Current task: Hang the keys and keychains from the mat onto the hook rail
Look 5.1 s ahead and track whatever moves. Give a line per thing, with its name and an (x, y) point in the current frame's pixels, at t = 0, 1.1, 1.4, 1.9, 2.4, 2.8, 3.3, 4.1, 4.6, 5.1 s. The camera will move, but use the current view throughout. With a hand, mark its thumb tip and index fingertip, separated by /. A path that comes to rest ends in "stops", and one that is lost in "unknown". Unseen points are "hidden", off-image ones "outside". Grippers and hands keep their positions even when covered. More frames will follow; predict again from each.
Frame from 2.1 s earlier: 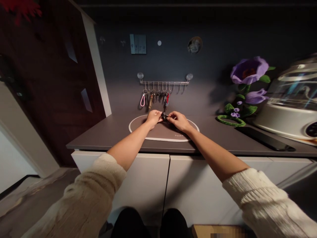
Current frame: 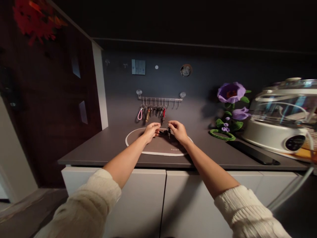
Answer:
key ring with black fob and dark strap: (169, 132) (175, 116) (172, 113) (171, 113) stops
left hand: (161, 126)/(160, 125) (163, 129)/(162, 130) (162, 128)/(162, 130) (161, 128)/(161, 130) (161, 128)/(160, 130) (159, 127)/(159, 128) (158, 129)/(158, 130) (157, 133)/(158, 133) (161, 132)/(160, 131) (163, 132)/(162, 130)
right hand: (169, 124)/(168, 123) (174, 105)/(175, 103) (173, 103)/(174, 101) (172, 104)/(171, 103) (174, 107)/(172, 105) (173, 111)/(171, 110) (168, 130)/(167, 129) (166, 130)/(166, 131) (169, 122)/(170, 125) (170, 120)/(169, 123)

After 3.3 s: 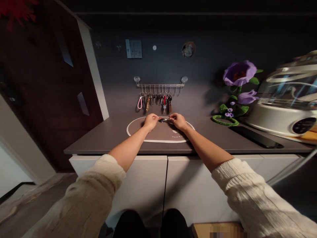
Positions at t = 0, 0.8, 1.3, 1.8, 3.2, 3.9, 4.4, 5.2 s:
bunch of black-headed keys: (164, 120) (164, 121) (165, 119) (165, 118) (161, 119) (161, 120) (166, 117) (180, 99)
right hand: (170, 118)/(169, 118) (168, 118)/(167, 120) (170, 110)/(171, 113) (171, 108)/(171, 111) (166, 118)/(167, 118) (163, 115)/(163, 116) (167, 112)/(168, 113) (180, 95)/(181, 95)

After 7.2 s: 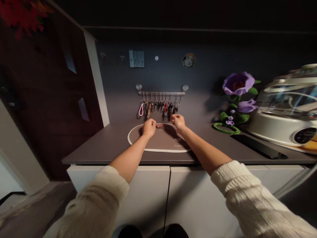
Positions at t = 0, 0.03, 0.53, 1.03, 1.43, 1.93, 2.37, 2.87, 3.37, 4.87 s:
small reddish key on a ring: (160, 126) (160, 126) (160, 126) (158, 128) (160, 128) (160, 126) (161, 127) (164, 124) (181, 111) (183, 107)
left hand: (155, 122)/(156, 123) (154, 122)/(156, 123) (153, 126)/(154, 126) (152, 126)/(154, 126) (154, 125)/(156, 125) (159, 125)/(160, 126) (159, 122)/(160, 123) (159, 121)/(160, 122) (161, 126)/(162, 129) (164, 125)/(159, 113)

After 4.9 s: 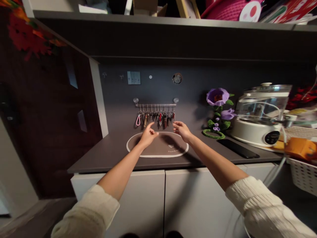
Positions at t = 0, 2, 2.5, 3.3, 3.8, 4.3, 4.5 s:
small reddish key on a ring: (174, 117) (171, 114) (172, 111) (165, 120) hidden hidden hidden
pink loop keychain: (138, 120) (144, 116) (146, 111) (147, 120) (147, 137) stops
keychain with tan charm: (145, 121) (151, 123) (153, 113) (151, 131) (148, 145) stops
keys with red tag: (160, 118) (158, 118) (160, 111) (157, 129) (160, 136) stops
left hand: (158, 133)/(154, 123) (154, 114)/(147, 115) (150, 107)/(153, 107) (154, 121)/(152, 121) (149, 142)/(150, 136) (140, 110)/(141, 124) (137, 125)/(137, 140)
right hand: (173, 124)/(174, 123) (160, 114)/(169, 111) (164, 106)/(174, 108) (159, 124)/(163, 118) (165, 137)/(163, 134) (165, 112)/(165, 126) (168, 125)/(169, 140)

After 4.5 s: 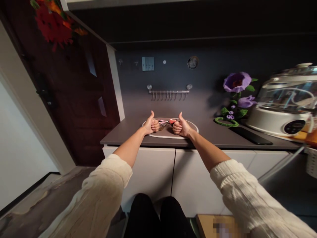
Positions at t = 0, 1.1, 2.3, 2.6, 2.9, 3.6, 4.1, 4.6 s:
silver key on a ring: hidden hidden hidden (156, 119) (156, 118) (156, 116) (154, 103) (153, 100)
left hand: (152, 110)/(152, 123) (156, 117)/(157, 118) (155, 119)/(155, 121) (153, 117)/(154, 118) (154, 116)/(155, 118) (153, 114)/(154, 116) stops
right hand: (181, 111)/(181, 124) (163, 113)/(162, 111) (161, 119)/(158, 119) (159, 120)/(157, 119) (157, 118)/(157, 119) (159, 114)/(159, 116) (156, 100)/(156, 101) (155, 97)/(154, 98)

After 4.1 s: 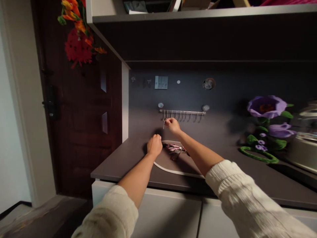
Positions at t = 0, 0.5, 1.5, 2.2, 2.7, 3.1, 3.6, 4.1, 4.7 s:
left hand: (160, 137)/(160, 140) (160, 137)/(160, 140) (160, 138)/(160, 140) (160, 140)/(161, 141) (162, 146)/(164, 145) (162, 148)/(162, 147) (159, 144)/(161, 145) (162, 139)/(164, 141) (162, 138)/(163, 138)
right hand: (167, 120)/(166, 122) (165, 117)/(164, 117) (165, 122)/(165, 122) (170, 134)/(169, 133) (170, 144)/(168, 143) (169, 144)/(167, 144) (168, 146)/(166, 145) (166, 146)/(165, 144) (168, 141)/(166, 142)

